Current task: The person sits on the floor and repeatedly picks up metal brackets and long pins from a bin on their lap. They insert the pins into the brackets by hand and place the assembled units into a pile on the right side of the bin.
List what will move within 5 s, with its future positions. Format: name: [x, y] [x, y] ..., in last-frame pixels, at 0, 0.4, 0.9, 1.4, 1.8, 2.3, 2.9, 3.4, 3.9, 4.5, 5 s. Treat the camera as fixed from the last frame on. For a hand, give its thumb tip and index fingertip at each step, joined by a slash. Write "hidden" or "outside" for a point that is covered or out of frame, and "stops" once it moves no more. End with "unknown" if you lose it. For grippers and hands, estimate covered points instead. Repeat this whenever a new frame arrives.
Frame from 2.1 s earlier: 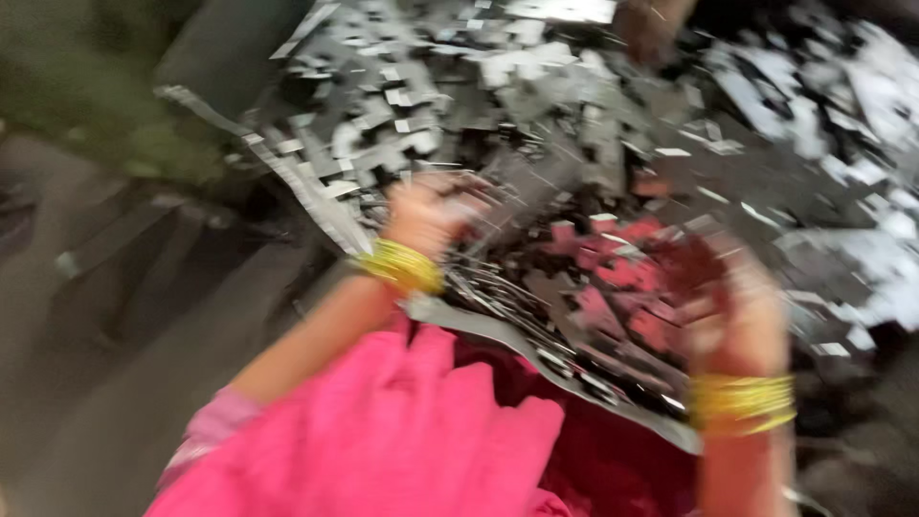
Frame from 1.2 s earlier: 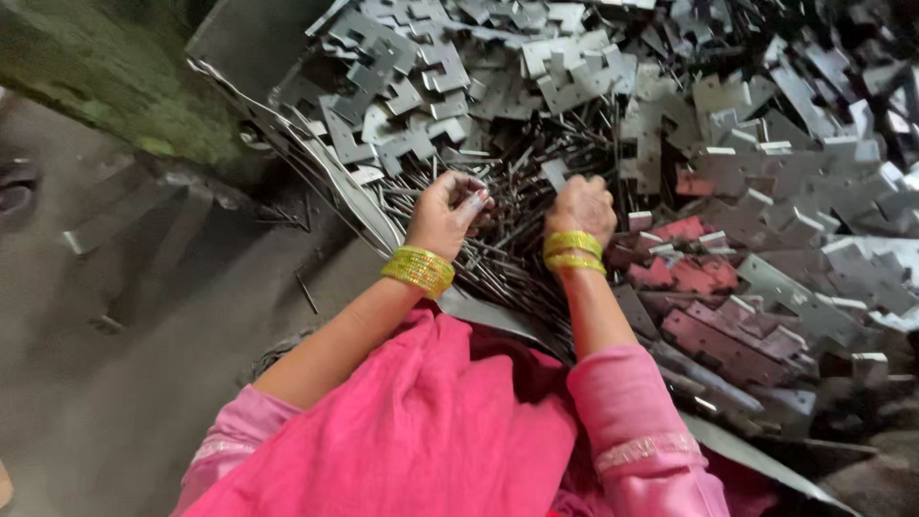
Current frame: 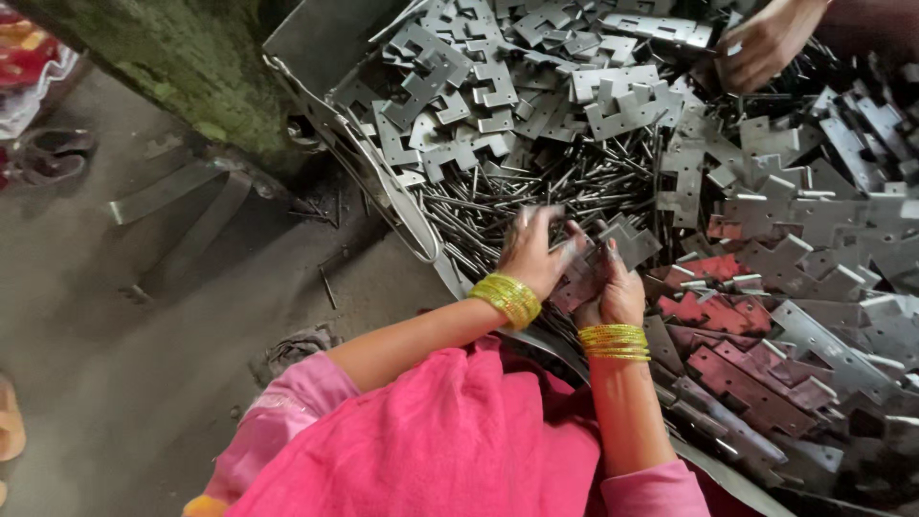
notched steel hinge leaf: [610, 269] [605, 299] outside hidden hidden hidden hidden hidden hidden hidden hidden
steel hinge leaf with knuckles: [592, 254] [616, 285] outside hidden hidden hidden hidden hidden hidden hidden hidden
long steel pin: [597, 254] [617, 286] outside hidden hidden hidden hidden hidden hidden hidden hidden
notched steel hinge leaf: hidden hidden hidden [469, 134] [573, 195] [633, 209] outside [658, 322] [633, 289] [604, 316] outside
long steel pin: hidden hidden hidden hidden hidden hidden [870, 313] [653, 309] [620, 272] [617, 305] outside
steel hinge leaf with knuckles: hidden hidden hidden hidden hidden hidden [623, 329] [575, 264] [611, 265] [624, 298] outside
left hand: [584, 242]/[571, 220] [595, 272]/[598, 269] [506, 134]/[480, 116] [466, 133]/[459, 139] [557, 196]/[558, 205] [537, 159]/[537, 147] [637, 277]/[630, 271] [574, 236]/[572, 211] [597, 285]/[588, 261] [593, 216]/[593, 210] [539, 145]/[535, 111]
right hand: [612, 244]/[591, 231] [623, 315]/[633, 293] outside [769, 290]/[813, 273] [570, 247]/[593, 193] [627, 220]/[614, 214] outside [660, 302]/[659, 282] [640, 262]/[625, 247] [636, 336]/[644, 315] outside

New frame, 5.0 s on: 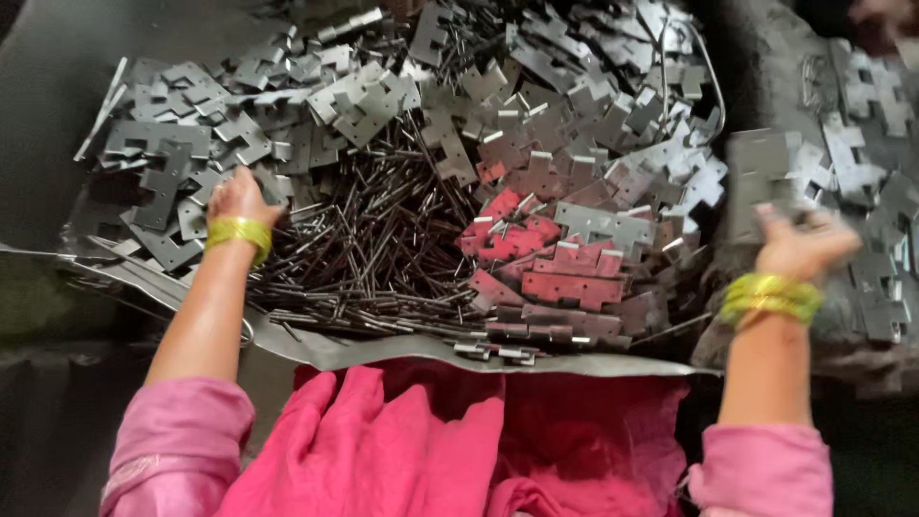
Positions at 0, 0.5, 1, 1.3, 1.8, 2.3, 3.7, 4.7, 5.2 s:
notched steel hinge leaf: [247, 184] [307, 234] [404, 209] [388, 231] [531, 322] [412, 308] [784, 290] [791, 132] [817, 118]
long steel pin: hidden hidden hidden hidden [540, 285] [404, 297] [799, 283] [800, 126] hidden
steel hinge leaf with knuckles: hidden hidden hidden [419, 183] [419, 183] [365, 271] [821, 284] [820, 116] [834, 116]
notched steel hinge leaf: hidden hidden hidden hidden hidden hidden [263, 194] [252, 272] [242, 271]
left hand: [275, 212]/[246, 187] [334, 241]/[336, 222] [300, 279]/[304, 273] [230, 249]/[239, 245] [422, 208]/[414, 202] [360, 287]/[357, 271] [285, 203]/[269, 193] [238, 272]/[237, 261] [227, 269]/[225, 264]
right hand: [758, 209]/[786, 204] [655, 134]/[657, 113] [409, 215]/[406, 213] [387, 230]/[384, 225] [550, 272]/[529, 270] [436, 263]/[406, 262] [782, 299]/[808, 284] [793, 148]/[834, 150] [849, 181]/[886, 186]

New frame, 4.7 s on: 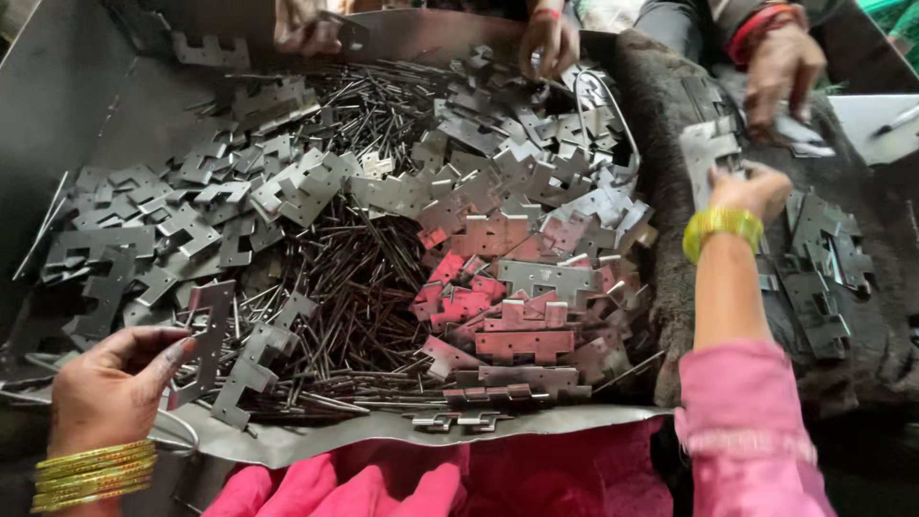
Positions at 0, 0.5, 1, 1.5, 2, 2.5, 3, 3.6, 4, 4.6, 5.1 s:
notched steel hinge leaf: [701, 162] [717, 150] [717, 150] [717, 150] [717, 150] hidden hidden hidden hidden hidden hidden
notched steel hinge leaf: [205, 342] [197, 342] [197, 353] [204, 350] [220, 355] [219, 358] [378, 456] [354, 332] [570, 366] [511, 324] [413, 360]
long steel pin: hidden hidden hidden hidden hidden hidden hidden hidden [493, 352] [493, 318] [418, 327]
steel hinge leaf with knuckles: hidden hidden hidden hidden hidden hidden hidden hidden [395, 204] [314, 280] [381, 362]
left hand: [190, 343]/[190, 333] [181, 341]/[180, 336] [181, 353]/[178, 345] [189, 352]/[185, 348] [202, 351]/[202, 346] [218, 351]/[213, 344] [371, 395]/[381, 388] [221, 350]/[239, 344] [431, 227]/[408, 218] [300, 280]/[290, 277] [394, 314]/[396, 298]
right hand: [715, 174]/[750, 173] [765, 200]/[799, 201] [740, 239]/[774, 236] [759, 279]/[864, 238] [759, 243]/[837, 201] [797, 344]/[855, 333] [389, 423]/[348, 382] [353, 338]/[347, 334] [539, 367]/[532, 349] [502, 304]/[493, 294] [416, 308]/[383, 306]

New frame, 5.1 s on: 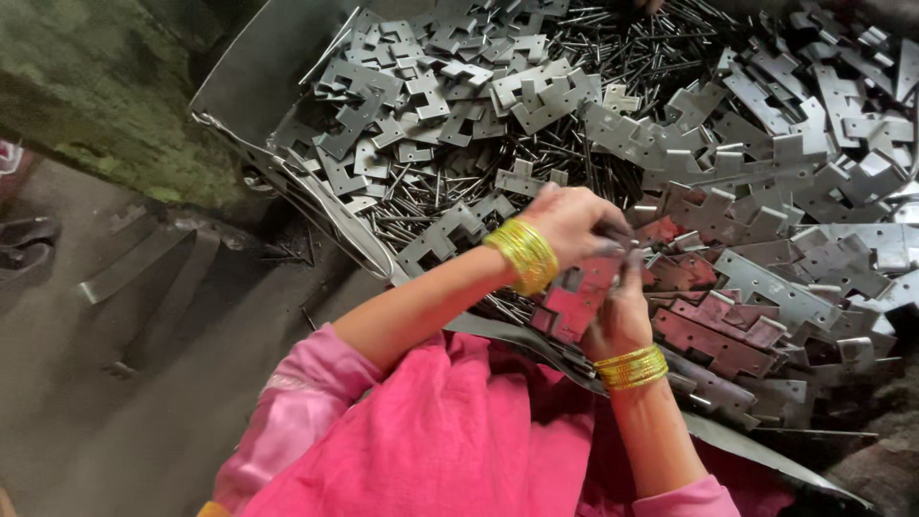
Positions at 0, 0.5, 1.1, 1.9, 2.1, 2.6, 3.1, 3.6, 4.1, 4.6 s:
notched steel hinge leaf: [596, 302] [612, 280] [644, 334] [817, 402] [818, 399] [826, 401] [825, 402] [812, 360] [790, 343] outside
long steel pin: [617, 273] [598, 263] [693, 316] [846, 400] [848, 401] [856, 403] [854, 403] [840, 361] [816, 346] outside
steel hinge leaf with knuckles: [577, 287] [592, 260] [671, 330] [879, 401] [881, 405] [890, 403] [886, 404] [869, 362] [845, 347] outside
notched steel hinge leaf: [452, 233] [452, 233] [452, 233] [452, 233] [472, 224] [529, 201] [519, 202] [507, 213] [521, 221] [530, 235]
left hand: [611, 249]/[617, 235] [587, 287]/[587, 281] [497, 218]/[480, 209] [479, 223]/[472, 170] [471, 201]/[464, 180] [498, 214]/[519, 220] [501, 226]/[484, 200] [476, 213]/[472, 209] [501, 215]/[490, 212] [504, 221]/[497, 217]
right hand: [627, 254]/[589, 237] [607, 261]/[614, 234] [665, 370]/[672, 346] [832, 426]/[867, 411] [829, 424]/[865, 408] [833, 422]/[871, 408] [831, 422]/[865, 409] [812, 379]/[847, 367] [791, 371]/[828, 360] outside

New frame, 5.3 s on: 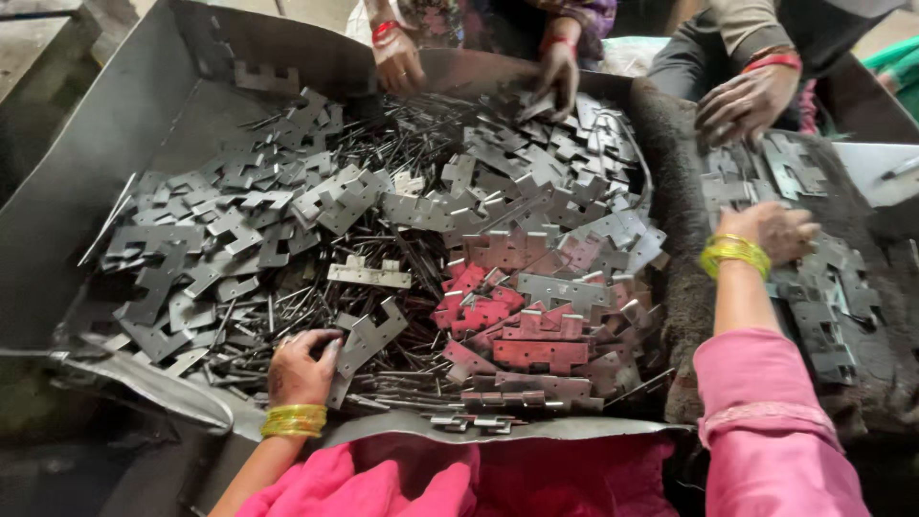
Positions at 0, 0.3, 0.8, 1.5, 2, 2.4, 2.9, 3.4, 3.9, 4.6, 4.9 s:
notched steel hinge leaf: [365, 345] [347, 357] [407, 307] [416, 306] [385, 322] [375, 321] [441, 298] [433, 341] [408, 361] [399, 394] [483, 343]
steel hinge leaf with knuckles: [369, 273] [369, 273] [369, 273] [358, 300] [300, 337] [284, 325] [306, 329] [354, 331] [386, 354] [407, 370] [499, 327]
long steel pin: hidden hidden hidden [379, 280] [378, 272] [375, 269] [365, 288] [388, 294] [391, 357] [397, 383] [489, 334]
notched steel hinge leaf: hidden hidden [311, 392] [306, 400] [306, 400] [306, 400] [306, 400] [306, 400] [306, 400] [306, 400] [323, 372]
left hand: [338, 340]/[336, 332] [320, 350]/[320, 345] [309, 399]/[314, 392] [322, 293]/[321, 270] [279, 338]/[271, 321] [264, 335]/[257, 322] [278, 337]/[273, 318] [325, 349]/[322, 329] [383, 378]/[371, 366] [344, 363]/[330, 359] [314, 361]/[300, 358]
right hand: [729, 210]/[773, 214] [541, 299]/[538, 292] [405, 316]/[404, 312] [417, 319]/[419, 312] [397, 322]/[400, 326] [387, 320]/[391, 324] [408, 302]/[413, 291] [419, 320]/[412, 312] [401, 340]/[385, 334] [420, 395]/[409, 372] [507, 354]/[510, 329]

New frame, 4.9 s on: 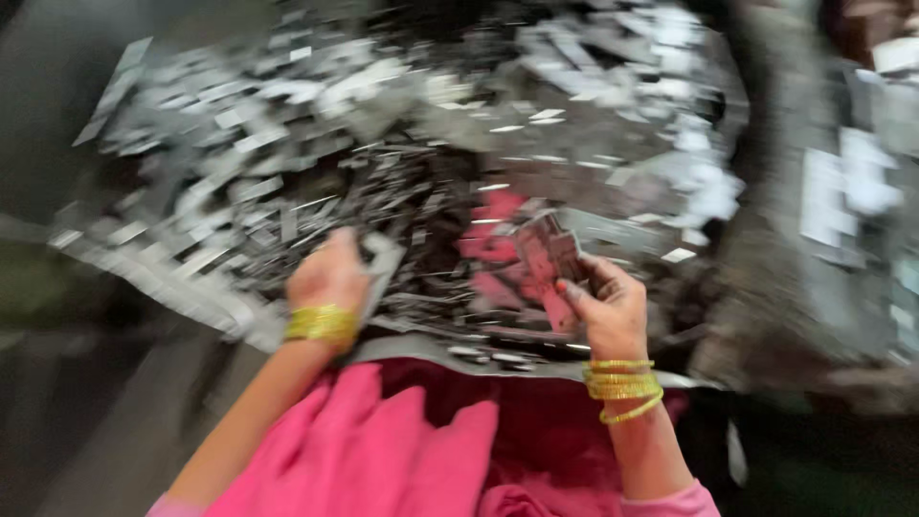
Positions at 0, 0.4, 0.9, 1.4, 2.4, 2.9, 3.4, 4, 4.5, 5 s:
notched steel hinge leaf: [546, 270] [838, 174] hidden hidden hidden hidden hidden hidden hidden hidden
steel hinge leaf with knuckles: [564, 256] [875, 167] hidden hidden hidden hidden hidden hidden hidden hidden
long steel pin: [556, 261] [857, 170] hidden hidden hidden hidden hidden hidden hidden hidden
notched steel hinge leaf: [376, 273] [410, 274] [422, 286] [414, 212] [605, 266] [464, 299] [439, 300] [395, 325] [419, 306] [437, 314]
long steel pin: hidden hidden hidden [427, 172] [583, 256] [455, 285] [435, 286] [406, 303] [434, 292] hidden
steel hinge leaf with knuckles: hidden hidden hidden hidden [460, 253] [400, 302] [421, 284] [404, 299] [437, 287] [454, 306]
left hand: [367, 261]/[353, 256] [396, 265]/[391, 258] [410, 279]/[410, 268] [366, 305]/[362, 295] [452, 233]/[447, 230] [384, 308]/[377, 291] [412, 307]/[402, 291] [393, 312]/[402, 297] [216, 195]/[160, 189] [221, 213]/[173, 199]
right hand: [572, 285]/[579, 259] [839, 185]/[882, 189] [537, 279]/[525, 254] [430, 223]/[433, 224] [616, 229]/[606, 227] [459, 267]/[455, 266] [455, 261]/[425, 257] [423, 315]/[421, 285] [450, 320]/[449, 297] [462, 328]/[461, 306]

